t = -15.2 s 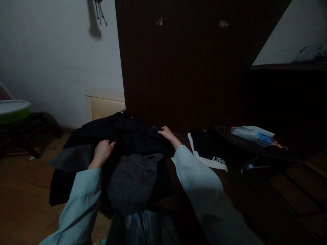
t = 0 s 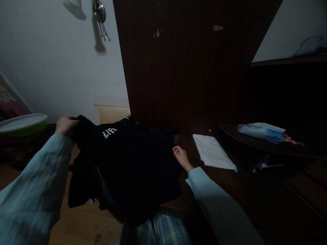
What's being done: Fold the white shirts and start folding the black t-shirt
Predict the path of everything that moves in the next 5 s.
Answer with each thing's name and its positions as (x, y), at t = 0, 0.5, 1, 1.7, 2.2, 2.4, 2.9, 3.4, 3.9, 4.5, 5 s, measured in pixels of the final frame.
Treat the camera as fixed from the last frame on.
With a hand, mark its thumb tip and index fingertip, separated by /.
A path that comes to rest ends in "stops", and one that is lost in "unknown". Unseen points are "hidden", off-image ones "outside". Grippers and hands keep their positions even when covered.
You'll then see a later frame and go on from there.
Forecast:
black "Life" t-shirt: (134, 167) (141, 167) (132, 152) stops
white t-shirt: (213, 152) (213, 152) (215, 152) (210, 143) (185, 152) (185, 152) (175, 146) (160, 163) (168, 157) (181, 167) (183, 164)
left hand: (79, 119)/(76, 120) (122, 121)/(121, 121) (163, 149)/(163, 141) (162, 144)/(166, 145) (158, 140)/(159, 141) (156, 138)/(157, 141) (137, 132)/(144, 135) (132, 135)/(141, 132) (145, 144)/(141, 145) (142, 136)/(145, 135) (145, 148)/(144, 145)
right hand: (173, 150)/(173, 151) (173, 151)/(172, 151) (196, 147)/(201, 143) (187, 140)/(185, 142) (188, 143)/(188, 139) (188, 150)/(196, 147) (196, 138)/(195, 141) (176, 166)/(174, 158) (208, 139)/(210, 140) (195, 147)/(197, 146) (202, 138)/(199, 140)

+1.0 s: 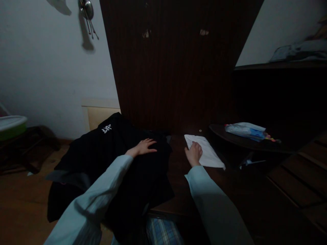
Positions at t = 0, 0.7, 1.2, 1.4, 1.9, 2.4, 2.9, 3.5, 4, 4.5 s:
white t-shirt: (204, 152) (199, 143) (175, 153) (176, 153) (165, 148) (150, 166) (158, 159) (172, 168) (173, 165) (172, 170)
left hand: (154, 151)/(155, 143) (153, 146)/(157, 147) (149, 142)/(151, 143) (147, 140)/(149, 143) (127, 134)/(134, 137) (121, 138)/(131, 135) (136, 146)/(131, 147) (133, 138)/(136, 137) (135, 151)/(134, 148) (133, 143)/(131, 140)
right hand: (187, 148)/(191, 143) (178, 141)/(176, 143) (179, 144)/(179, 140) (179, 151)/(187, 148) (185, 139)/(186, 141) (167, 168)/(165, 160) (197, 140)/(199, 140) (186, 148)/(187, 146) (192, 138)/(190, 141) (186, 151)/(180, 143)

